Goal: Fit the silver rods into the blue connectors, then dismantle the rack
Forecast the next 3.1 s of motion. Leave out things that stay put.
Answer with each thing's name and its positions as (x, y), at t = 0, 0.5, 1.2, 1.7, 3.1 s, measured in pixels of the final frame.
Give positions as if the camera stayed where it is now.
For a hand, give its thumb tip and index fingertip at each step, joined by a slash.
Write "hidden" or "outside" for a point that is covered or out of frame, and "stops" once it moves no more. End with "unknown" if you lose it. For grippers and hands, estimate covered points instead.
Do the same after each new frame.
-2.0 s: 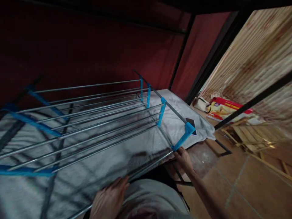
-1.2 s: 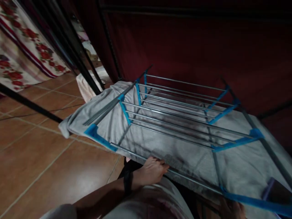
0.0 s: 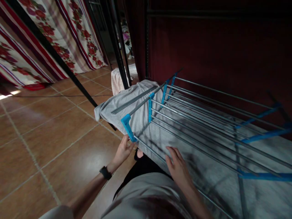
left hand: (134, 142)/(133, 137) (134, 141)/(135, 139) (134, 143)/(137, 140) (134, 143)/(137, 140) (139, 136)/(137, 134)
right hand: (169, 157)/(165, 149) (147, 152)/(143, 148) (147, 154)/(144, 149) (146, 153)/(144, 149) outside/(251, 218)

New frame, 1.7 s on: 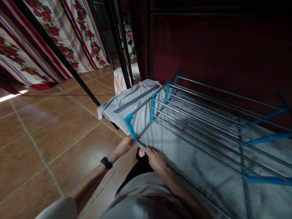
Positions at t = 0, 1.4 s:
silver rod: (173, 174) (179, 171)
left hand: (136, 142)/(139, 139) (141, 135)/(139, 134)
right hand: (148, 153)/(146, 149) outside

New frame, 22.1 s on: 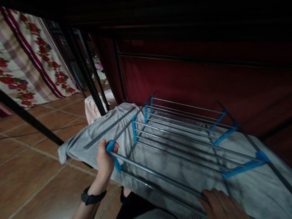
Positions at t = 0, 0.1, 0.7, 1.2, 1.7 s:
left hand: (105, 140)/(115, 148) (105, 140)/(116, 148) (105, 140)/(115, 148) (103, 140)/(116, 148) (110, 151)/(118, 163)

